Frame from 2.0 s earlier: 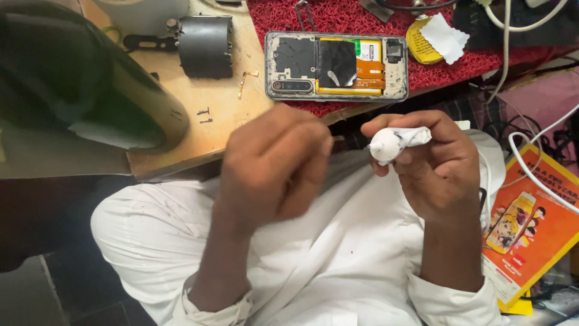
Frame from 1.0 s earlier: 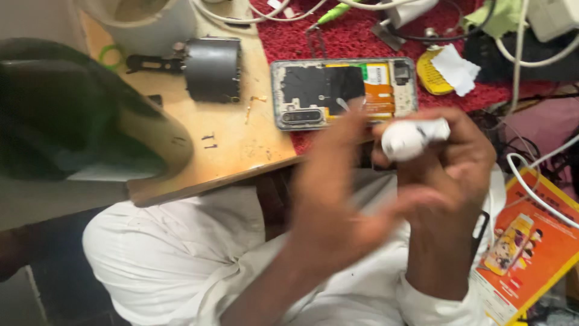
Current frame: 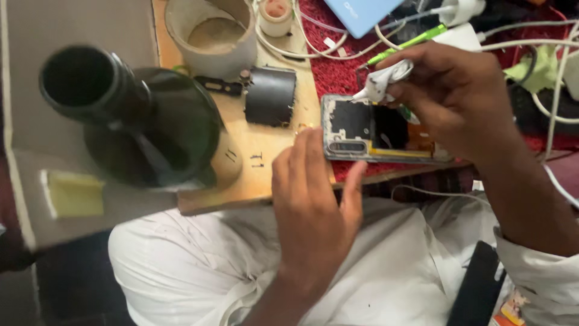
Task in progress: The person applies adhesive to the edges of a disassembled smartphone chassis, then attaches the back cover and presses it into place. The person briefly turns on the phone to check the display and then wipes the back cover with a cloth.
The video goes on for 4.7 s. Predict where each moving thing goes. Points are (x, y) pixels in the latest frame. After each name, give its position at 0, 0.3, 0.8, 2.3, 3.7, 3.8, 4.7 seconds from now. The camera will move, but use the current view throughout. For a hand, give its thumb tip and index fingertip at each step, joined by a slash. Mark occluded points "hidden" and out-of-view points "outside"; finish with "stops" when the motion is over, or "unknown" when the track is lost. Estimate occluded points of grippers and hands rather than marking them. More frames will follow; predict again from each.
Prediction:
smartphone chassis with exposed battery: (385, 129) (381, 125) (372, 121) (366, 121) (369, 122) (368, 122) (373, 123)
white adhesive tube: (384, 81) (363, 87) (344, 93) (341, 91) (344, 87) (342, 87) (349, 89)
left hand: (361, 166)/(317, 126) (358, 166)/(296, 114) (355, 162)/(288, 112) (352, 159)/(292, 113) (351, 161)/(304, 121) (351, 160)/(304, 120) (350, 161)/(311, 123)
right hand: (395, 89)/(389, 67) (376, 94)/(363, 72) (360, 92)/(340, 75) (367, 80)/(341, 72) (369, 79)/(345, 70) (368, 81)/(343, 69) (374, 81)/(351, 74)

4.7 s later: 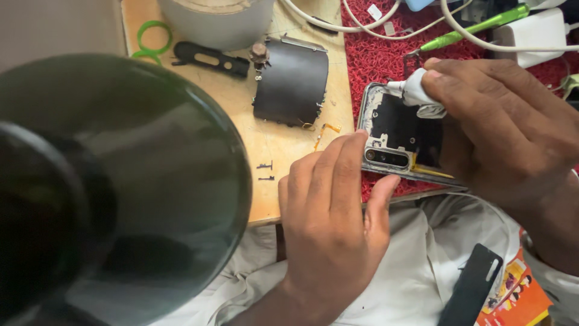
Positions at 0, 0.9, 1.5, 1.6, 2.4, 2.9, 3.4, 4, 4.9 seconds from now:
white adhesive tube: (421, 91) (439, 94) (422, 90) (431, 88) (443, 70) (462, 68) (448, 77) (453, 84) (463, 89)
left hand: (392, 183)/(360, 131) (393, 182)/(359, 132) (394, 184)/(363, 132) (394, 183)/(363, 131) (392, 185)/(367, 128) (379, 185)/(361, 128) stops
right hand: (458, 86)/(436, 72) (464, 95)/(458, 77) (448, 86)/(432, 71) (453, 98)/(428, 79) (439, 88)/(472, 26) (471, 85)/(479, 40) (461, 87)/(471, 49) (462, 88)/(477, 58) (477, 88)/(494, 67)

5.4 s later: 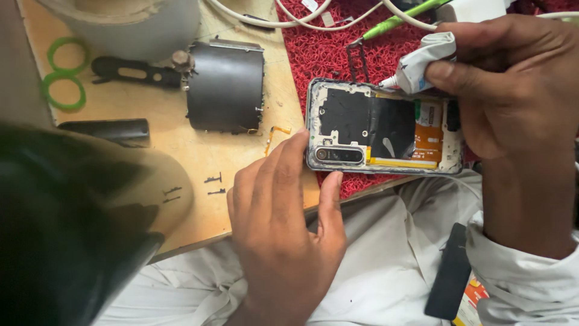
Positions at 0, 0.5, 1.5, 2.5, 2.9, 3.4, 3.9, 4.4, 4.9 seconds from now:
smartphone chassis with exposed battery: (385, 127) (386, 129) (389, 128) (385, 122) (395, 118) (424, 95) (414, 271) (398, 289) (394, 280)
white adhesive tube: (422, 64) (430, 68) (434, 66) (405, 49) (437, 30) (531, 22) outside (568, 242) (548, 240)
left hand: (336, 178)/(297, 133) (335, 179)/(300, 134) (333, 176)/(295, 133) (335, 174)/(295, 130) (377, 183)/(293, 101) (444, 131)/(428, 99) (399, 270)/(425, 200) (389, 276)/(411, 231) (384, 262)/(404, 228)
right hand: (435, 61)/(444, 35) (444, 67)/(459, 38) (445, 63)/(456, 36) outside/(413, 24) outside outside unknown

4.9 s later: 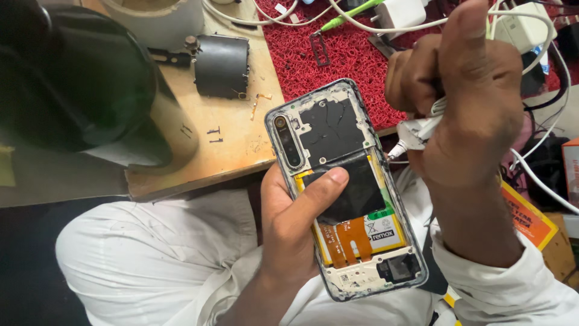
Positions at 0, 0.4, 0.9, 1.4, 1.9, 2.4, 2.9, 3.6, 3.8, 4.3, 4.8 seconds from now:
smartphone chassis with exposed battery: (346, 189) (344, 187) (343, 186) (345, 185) (348, 187) (347, 186) (343, 185) (337, 182) (334, 180) (330, 178) (328, 174)
white adhesive tube: (419, 131) (416, 141) (418, 148) (423, 158) (424, 154) (430, 170) (430, 184) (428, 195) (426, 196) (430, 204) (432, 208)
left hand: (336, 174)/(348, 154) (336, 173)/(351, 147) (337, 172)/(349, 147) (338, 169)/(352, 149) (342, 171)/(354, 151) (343, 172)/(356, 149) (337, 173)/(351, 148) (333, 170)/(348, 145) (330, 168)/(342, 141) (327, 166)/(337, 148) (324, 164)/(336, 147)
right hand: (483, 23)/(415, 107) (479, 39)/(428, 123) (474, 51)/(430, 137) (484, 63)/(439, 148) (486, 58)/(441, 146) (497, 79)/(447, 162) (491, 100)/(444, 174) (482, 112)/(445, 184) (480, 114)/(448, 185) (470, 127)/(445, 195) (473, 141)/(453, 201)

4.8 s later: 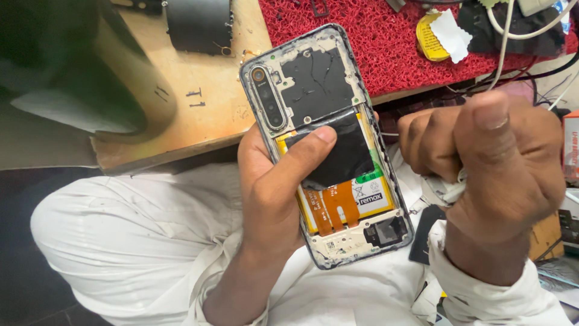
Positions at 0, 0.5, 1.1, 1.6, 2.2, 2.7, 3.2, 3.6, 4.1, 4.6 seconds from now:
smartphone chassis with exposed battery: (327, 147) (328, 144) (322, 138) (322, 135) (316, 134) (310, 130) (328, 114) (342, 122) stops
white adhesive tube: (443, 187) (443, 175) (447, 195) (448, 201) (434, 204) (431, 189) (509, 119) (510, 90) (505, 84) (497, 96)
left hand: (323, 136)/(337, 116) (326, 132)/(337, 113) (322, 127)/(334, 107) (321, 124)/(333, 107) (315, 121)/(319, 110) (312, 119)/(314, 106) (320, 134)/(313, 90) (345, 155)/(336, 108) (342, 156)/(331, 116) (342, 151)/(333, 106)
right hand: (501, 108)/(466, 179) (509, 86)/(465, 164) (504, 122)/(467, 193) (508, 131)/(476, 194) (494, 140)/(445, 199) (502, 115)/(455, 183) outside/(549, 108) outside/(550, 95) outside/(532, 77) outside/(521, 97)

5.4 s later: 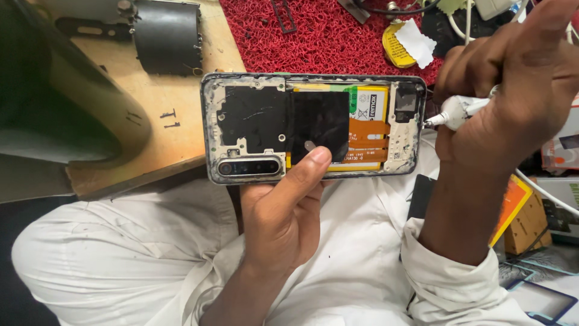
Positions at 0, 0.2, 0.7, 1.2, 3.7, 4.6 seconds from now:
smartphone chassis with exposed battery: (314, 128) (311, 126) (309, 125) (307, 125) (417, 132) (387, 137)
white adhesive tube: (461, 110) (456, 116) (453, 126) (449, 135) (451, 87) (466, 29)
left hand: (317, 161)/(305, 129) (316, 159)/(303, 124) (314, 157)/(303, 132) (313, 154)/(303, 122) (253, 212)/(399, 116) (258, 141)/(376, 110)
right hand: (563, 32)/(487, 109) (554, 37)/(475, 114) (550, 49)/(475, 126) (535, 63)/(466, 135) (493, 42)/(468, 71) outside/(490, 16)

